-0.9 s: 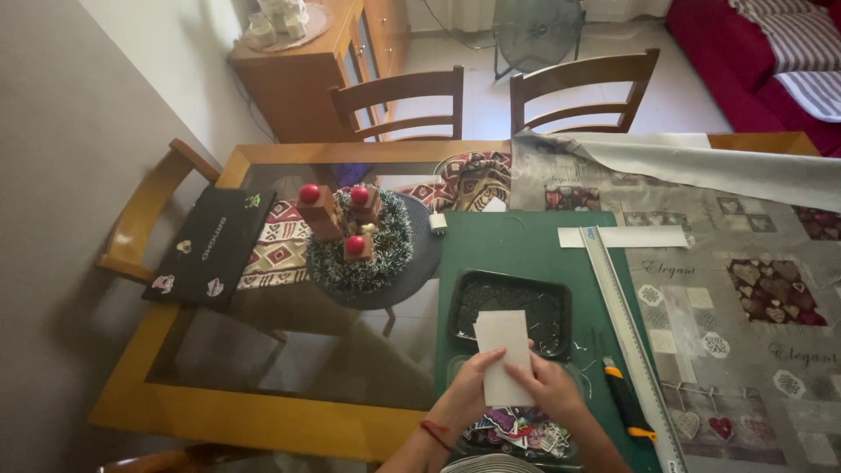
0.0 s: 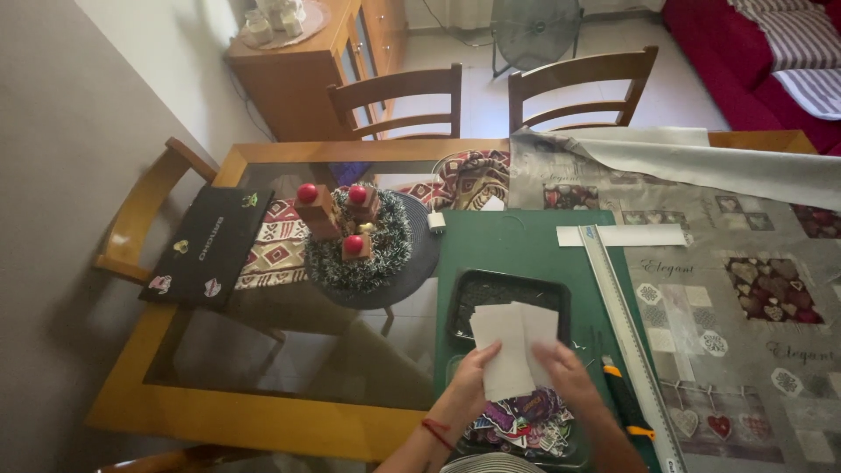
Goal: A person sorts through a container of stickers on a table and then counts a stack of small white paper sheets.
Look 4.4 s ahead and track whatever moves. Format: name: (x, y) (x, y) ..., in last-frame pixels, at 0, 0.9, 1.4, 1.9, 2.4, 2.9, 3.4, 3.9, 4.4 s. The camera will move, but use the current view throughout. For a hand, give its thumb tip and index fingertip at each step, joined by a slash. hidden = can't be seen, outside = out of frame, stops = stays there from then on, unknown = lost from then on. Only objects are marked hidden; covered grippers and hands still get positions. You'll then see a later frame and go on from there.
small white paper sheet: hidden (518, 348) (556, 329) (526, 340) hidden hidden hidden hidden hidden
small white paper sheet: hidden hidden hidden hidden (520, 351) (551, 333) hidden hidden hidden
small white paper sheet: hidden hidden hidden hidden hidden hidden hidden (515, 350) (547, 333)
right hand: (533, 347)/(547, 344) (514, 352)/(539, 335) (558, 335)/(560, 351) (513, 366)/(506, 357) (519, 348)/(539, 342) (560, 334)/(558, 333) (513, 360)/(506, 352) (514, 349)/(537, 333) (559, 333)/(558, 329)

